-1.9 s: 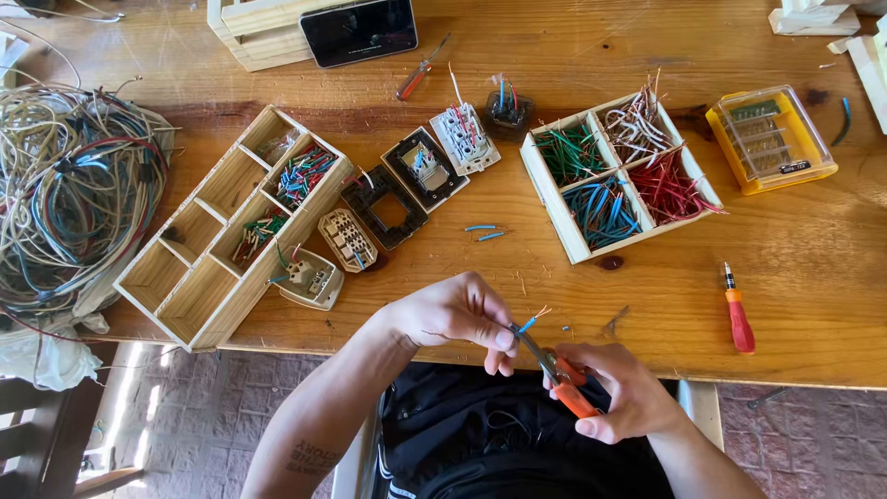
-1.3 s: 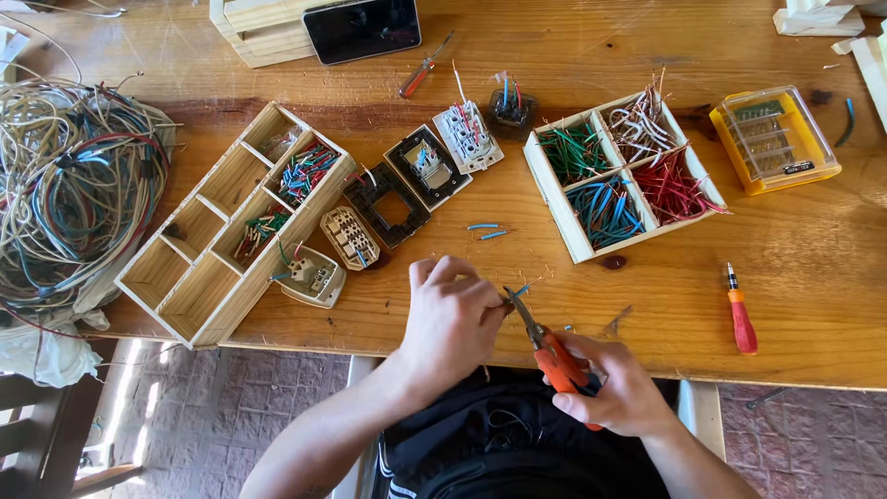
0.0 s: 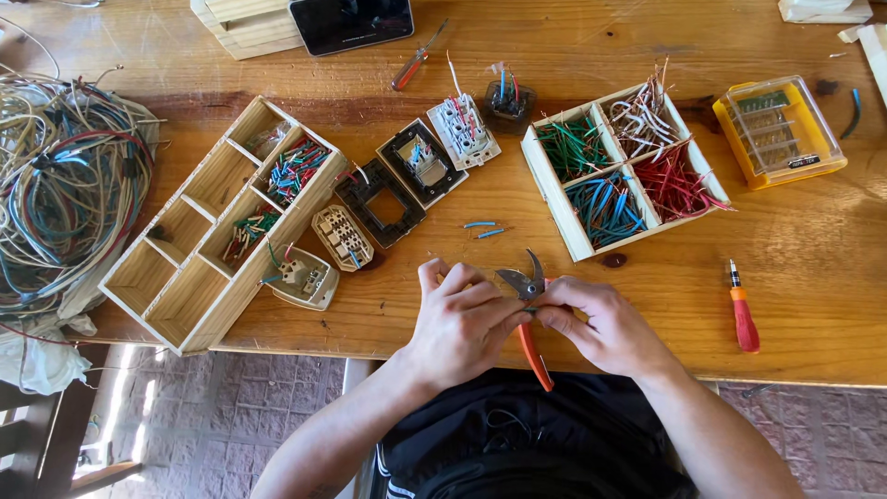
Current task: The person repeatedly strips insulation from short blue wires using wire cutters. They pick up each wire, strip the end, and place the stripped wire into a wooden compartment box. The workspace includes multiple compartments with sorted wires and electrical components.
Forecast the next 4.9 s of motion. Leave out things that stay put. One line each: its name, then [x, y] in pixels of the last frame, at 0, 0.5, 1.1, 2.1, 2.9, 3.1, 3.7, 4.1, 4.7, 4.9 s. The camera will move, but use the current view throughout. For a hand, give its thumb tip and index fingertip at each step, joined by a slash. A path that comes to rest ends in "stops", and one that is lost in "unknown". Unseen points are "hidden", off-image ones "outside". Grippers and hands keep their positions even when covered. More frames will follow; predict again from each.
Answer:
short blue wire: [528, 309] [503, 295] hidden [474, 232] stops
curved blue wire: hidden hidden hidden hidden hidden [647, 191] [614, 256] [585, 261] [556, 292] [550, 296]
short blue wire: hidden hidden hidden hidden hidden hidden [589, 232] [485, 232] [503, 248] [503, 248]
left hand: [526, 308]/[518, 311] [503, 298]/[495, 304] [471, 237]/[474, 228] [260, 219]/[257, 217] [490, 237]/[495, 237] [533, 238]/[538, 241] [589, 243]/[590, 224] [491, 236]/[487, 223] [535, 281]/[538, 289] [540, 290]/[536, 294]
right hand: [537, 312]/[525, 312] [574, 294]/[570, 291] [559, 288]/[548, 285] [627, 233]/[623, 221] [645, 189]/[638, 194] [655, 170]/[640, 181] [607, 242]/[592, 253] [589, 254]/[572, 261] [554, 281]/[552, 300] [558, 287]/[556, 311]

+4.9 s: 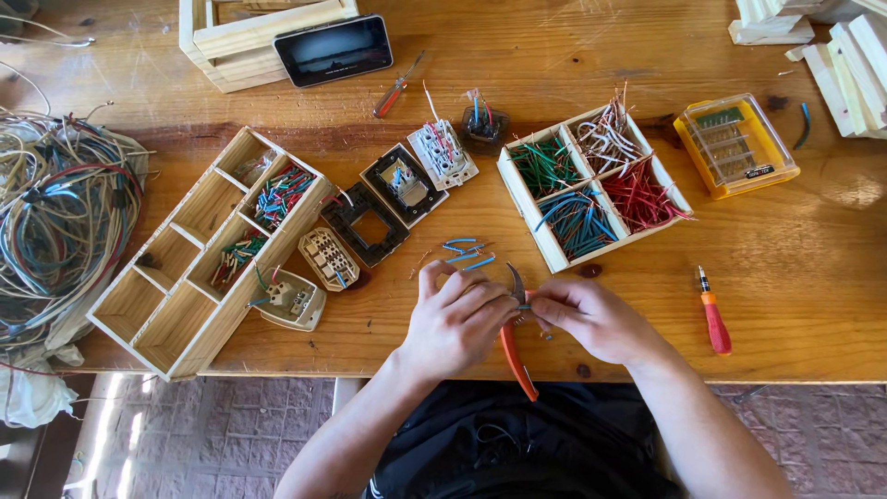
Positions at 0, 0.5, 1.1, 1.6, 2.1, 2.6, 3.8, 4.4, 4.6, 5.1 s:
curved blue wire: [524, 308] [529, 303] [537, 351] [512, 338] [506, 317] [503, 276] [472, 254] stops
short blue wire: [480, 263] [480, 263] [480, 263] [480, 263] [480, 263] [480, 263] [439, 278] [478, 304] [488, 313] [512, 335]
left hand: [514, 303]/[511, 306] [508, 309]/[504, 309] [503, 349]/[505, 350] [498, 332]/[493, 332] [488, 316]/[486, 317] [454, 264]/[452, 264] [428, 286]/[427, 276] [466, 312]/[470, 302] [479, 316]/[478, 315] [500, 339]/[494, 343]
right hand: [533, 299]/[533, 323] [556, 302]/[567, 269] [564, 314]/[519, 337] [518, 341]/[523, 339] [516, 318]/[519, 315] [516, 286]/[515, 287] [468, 306]/[464, 296] [498, 294]/[491, 298] [510, 303]/[502, 311] [537, 323]/[525, 322]

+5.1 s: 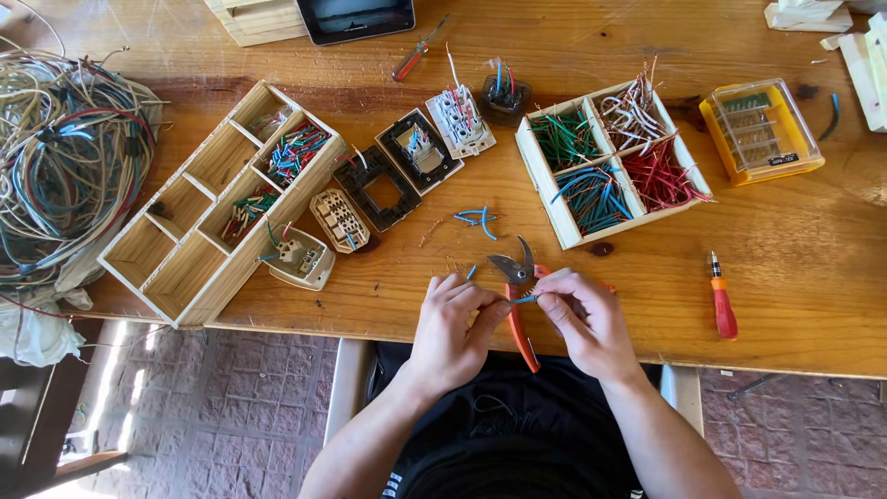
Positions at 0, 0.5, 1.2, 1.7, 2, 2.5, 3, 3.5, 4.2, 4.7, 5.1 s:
short blue wire: [523, 301] [527, 310] [531, 308] [532, 312] [533, 314] [533, 313] [532, 313] [534, 315] [528, 314] [521, 299] [485, 266]
left hand: [510, 303]/[504, 308] [520, 311]/[513, 309] [520, 311]/[513, 309] [523, 313]/[517, 310] [526, 316]/[520, 312] [523, 314]/[519, 311] [522, 312]/[516, 310] [525, 314]/[519, 312] [512, 301]/[498, 322] [518, 310]/[523, 298] [496, 283]/[501, 281]
right hand: [547, 292]/[535, 291] [538, 314]/[537, 306] [542, 305]/[550, 300] [544, 310]/[547, 309] [550, 311]/[550, 311] [549, 314]/[550, 314] [542, 313]/[542, 309] [546, 313]/[546, 317] [541, 314]/[539, 312] [543, 308]/[542, 304] [503, 335]/[567, 269]

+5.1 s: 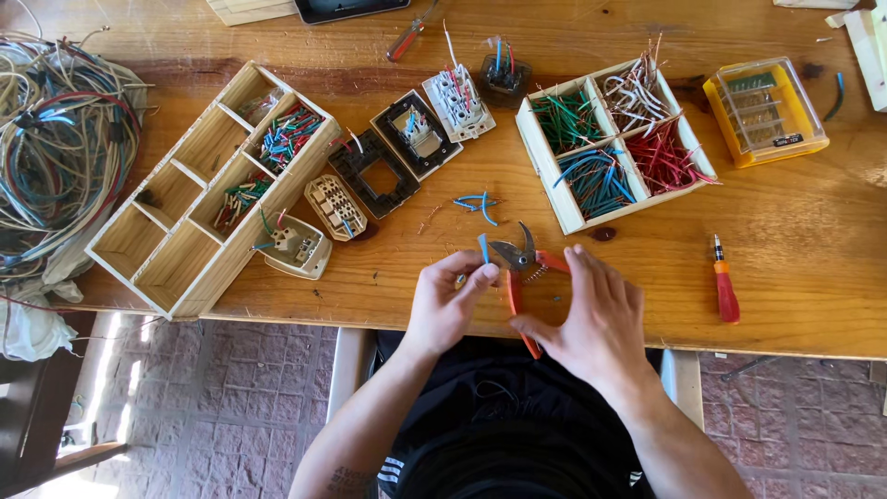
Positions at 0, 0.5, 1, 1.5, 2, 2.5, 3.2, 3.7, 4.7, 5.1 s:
orange-handled cutters: [524, 270] [542, 294] [536, 315] [531, 314] [534, 314] [525, 324] stops
short blue wire: [485, 252] [499, 252] [504, 257] [513, 266] stops
left hand: [497, 269]/[502, 268] [489, 263]/[490, 262] [493, 268]/[496, 261] [504, 273]/[500, 266] [503, 271]/[505, 268] [498, 274]/[504, 293] [499, 273]/[498, 270] [499, 271]/[496, 262] [497, 277]/[496, 287] [499, 273]/[493, 273]
right hand: [505, 322]/[568, 255] [563, 330]/[573, 292] [551, 356]/[532, 306] [533, 350]/[522, 312] [538, 349]/[523, 317] [525, 356]/[516, 322] [530, 355]/[519, 323] stops

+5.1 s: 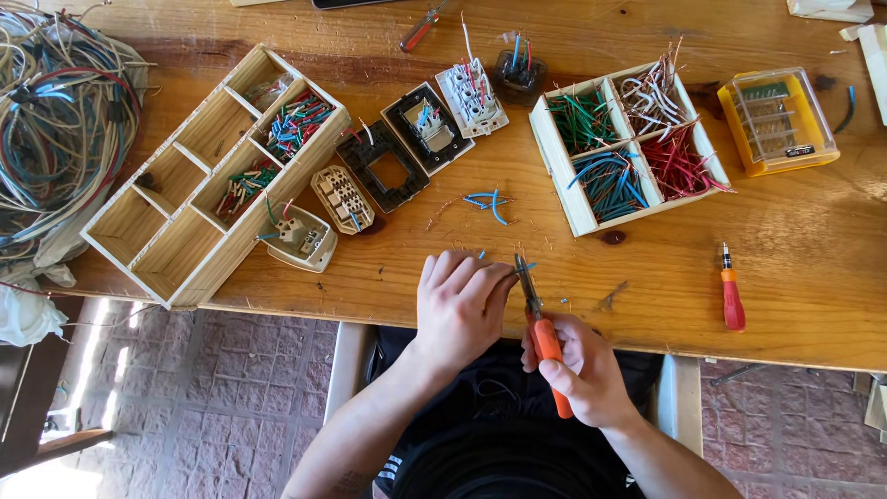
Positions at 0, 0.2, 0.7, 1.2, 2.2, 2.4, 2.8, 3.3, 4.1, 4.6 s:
orange-handled cutters: [539, 323] [536, 327] [536, 328] [534, 325] [553, 255] stops
short blue wire: [524, 269] [521, 274] [518, 275] [514, 272] [523, 263] [530, 268] [538, 269] [548, 270] [530, 273] [526, 262]
left hand: [514, 272]/[507, 272] [509, 273]/[506, 293] [504, 273]/[509, 301] [502, 269]/[503, 293] [509, 266]/[515, 261] [519, 270]/[522, 266] [485, 261]/[490, 270] [519, 273]/[524, 273] [523, 274]/[526, 271] [257, 199]/[240, 188]
right hand: [542, 361]/[532, 328] [538, 365]/[528, 326] [537, 369]/[530, 323] [536, 366]/[528, 322] [543, 270]/[544, 245] [540, 265]/[522, 275] [558, 265]/[554, 260] [544, 276]/[542, 268] [533, 274]/[528, 271] [543, 261]/[542, 262]

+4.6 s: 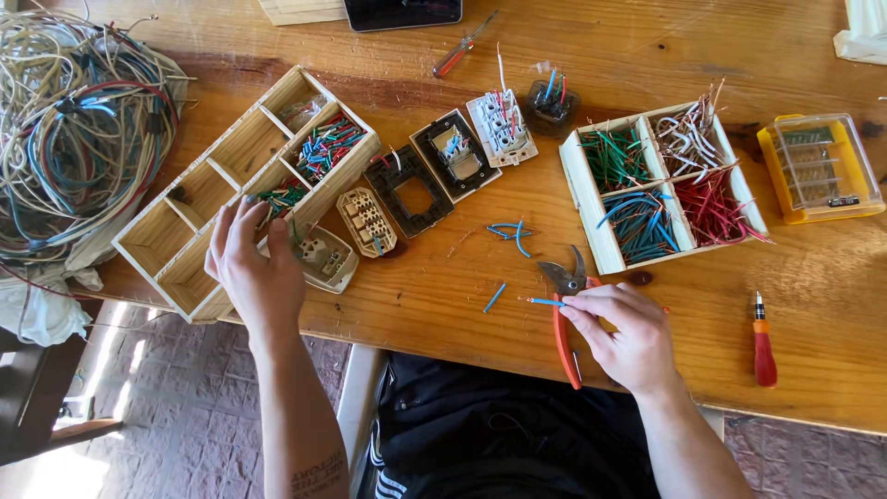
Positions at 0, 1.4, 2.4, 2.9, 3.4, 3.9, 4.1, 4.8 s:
short blue wire: [546, 302] [560, 289] [548, 315] [543, 311] [546, 316] [545, 326] stops
left hand: [281, 221]/[265, 209] [244, 221]/[237, 210] [537, 321]/[529, 316] [538, 324]/[540, 302] [536, 318]/[538, 314] [537, 325]/[530, 327] [530, 321]/[523, 333] [536, 332]/[544, 314]
right hand: [564, 303]/[563, 303] [579, 292]/[577, 295] [558, 315]/[555, 316] [560, 310]/[558, 314] [566, 314]/[558, 319] [562, 323]/[558, 324] stops

